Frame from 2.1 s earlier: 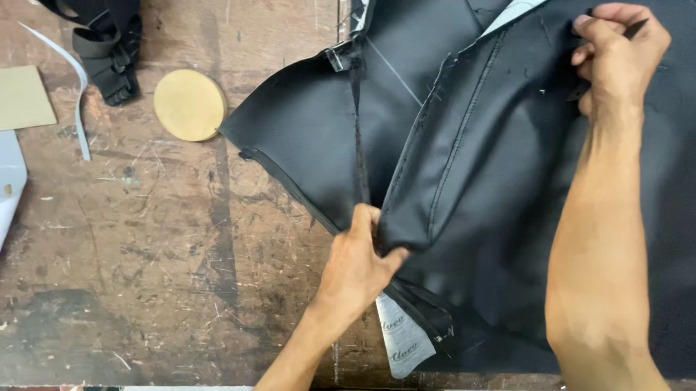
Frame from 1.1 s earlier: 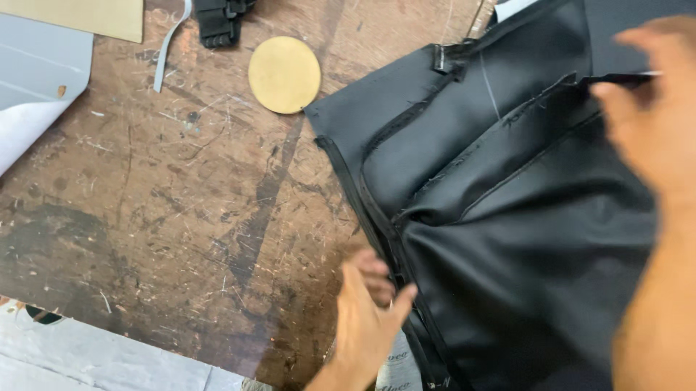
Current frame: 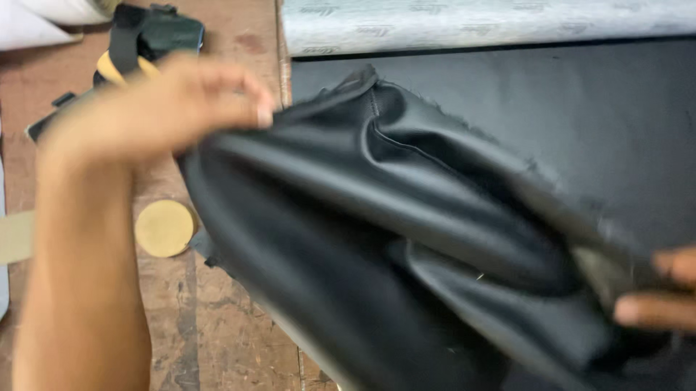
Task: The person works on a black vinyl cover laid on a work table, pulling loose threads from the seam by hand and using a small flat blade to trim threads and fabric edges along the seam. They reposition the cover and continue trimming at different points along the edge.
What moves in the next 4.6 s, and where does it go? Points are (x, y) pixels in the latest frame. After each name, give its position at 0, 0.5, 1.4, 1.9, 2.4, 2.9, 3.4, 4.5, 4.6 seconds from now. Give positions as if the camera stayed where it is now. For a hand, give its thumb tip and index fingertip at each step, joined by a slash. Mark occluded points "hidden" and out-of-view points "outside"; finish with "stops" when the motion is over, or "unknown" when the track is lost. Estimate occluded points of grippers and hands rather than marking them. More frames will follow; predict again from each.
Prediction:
black vinyl cover: (413, 244) (409, 261) (356, 283) (331, 279) (338, 273) (346, 276) (351, 275) (354, 267) (354, 268)
small flat metal blade: hidden hidden hidden (445, 276) (457, 281) (468, 229) (482, 215) (472, 214) (472, 213)
left hand: (264, 111)/(269, 116) (328, 166)/(295, 141) (186, 318)/(168, 281) (442, 197)/(455, 191) (453, 200)/(455, 184) (452, 189)/(461, 179) (460, 187)/(469, 176) (465, 181)/(467, 175) (464, 180)/(467, 174)
right hand: (606, 326)/(599, 308) (554, 334)/(561, 338) outside (449, 248)/(439, 233) (457, 248)/(444, 236) (468, 207)/(460, 194) (485, 193)/(469, 187) (474, 196)/(478, 185) (474, 196)/(476, 185)

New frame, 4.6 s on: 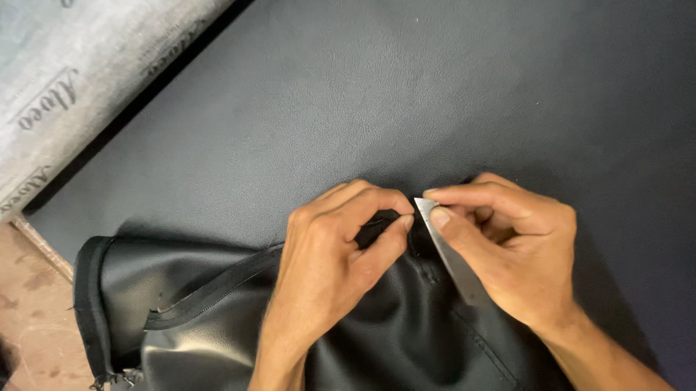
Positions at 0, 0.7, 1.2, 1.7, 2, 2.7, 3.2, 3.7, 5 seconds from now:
black vinyl cover: (353, 331) (346, 327) (344, 327) (345, 325) (345, 325) (342, 317) (344, 317) (345, 311) (366, 325)
small flat metal blade: (449, 253) (448, 244) (448, 239) (446, 233) (451, 228) (453, 224) (453, 225) (455, 221) (444, 226)
left hand: (403, 223)/(403, 207) (406, 214)/(406, 199) (407, 208)/(405, 194) (407, 210)/(406, 193) (405, 211)/(405, 192) (403, 211)/(410, 184) (402, 222)/(416, 188) (406, 212)/(412, 183) (408, 200)/(403, 190)
right hand: (439, 215)/(434, 195) (433, 204)/(429, 188) (432, 200)/(429, 184) (431, 196)/(427, 180) (442, 190)/(440, 173) (442, 185)/(434, 171) (439, 194)/(432, 177) (440, 191)/(432, 174) (427, 200)/(423, 184)

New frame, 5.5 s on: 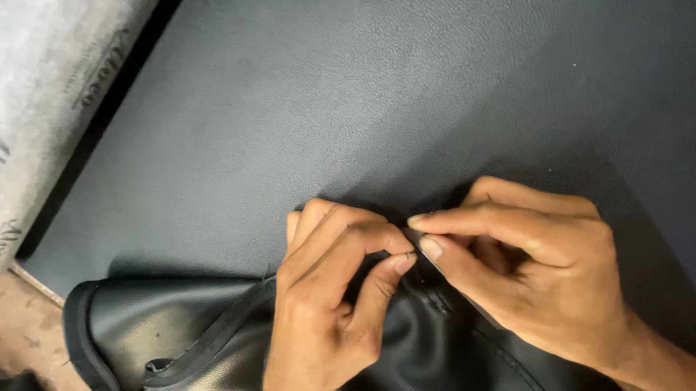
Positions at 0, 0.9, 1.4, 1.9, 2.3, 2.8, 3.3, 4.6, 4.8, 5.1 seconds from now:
black vinyl cover: (389, 353) (384, 363) (372, 372) (380, 368) (375, 372) (376, 366) (371, 369) (383, 372) stops
small flat metal blade: (448, 274) (626, 240) (468, 207) (488, 261) (475, 246) (487, 230) (461, 239) (447, 240) (446, 251) (440, 252)
left hand: (411, 253)/(400, 247) (403, 246)/(394, 239) (397, 247)/(394, 238) (402, 246)/(397, 235) (403, 250)/(398, 237) (406, 250)/(400, 236) (404, 253)/(401, 235) (407, 257)/(403, 243) (407, 262)/(401, 246) (410, 263)/(403, 250)
right hand: (431, 243)/(424, 224) (586, 210)/(550, 176) (476, 249)/(463, 179) (507, 285)/(474, 176) (499, 259)/(453, 172) (500, 247)/(448, 168) (480, 254)/(447, 239) (453, 251)/(436, 207) (448, 256)/(431, 211) (446, 260)/(428, 220)

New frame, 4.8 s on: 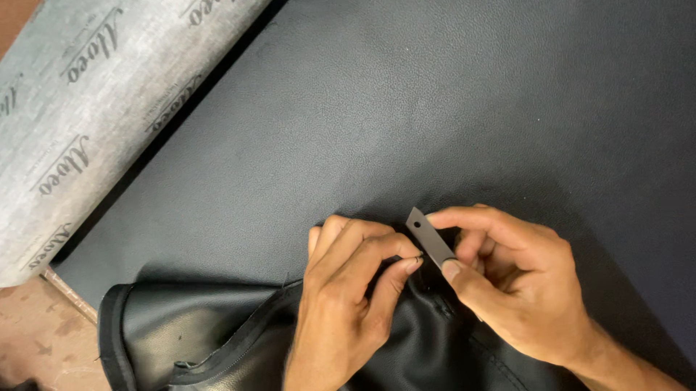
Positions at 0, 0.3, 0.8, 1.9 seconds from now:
small flat metal blade: (445, 257) (439, 258) (434, 259) (427, 261)
left hand: (415, 262)/(411, 248) (417, 264)/(412, 252) (416, 265)/(408, 256) (412, 270)/(401, 261)
right hand: (445, 262)/(433, 224) (444, 266)/(430, 232) (441, 271)/(429, 232) (437, 275)/(424, 237)

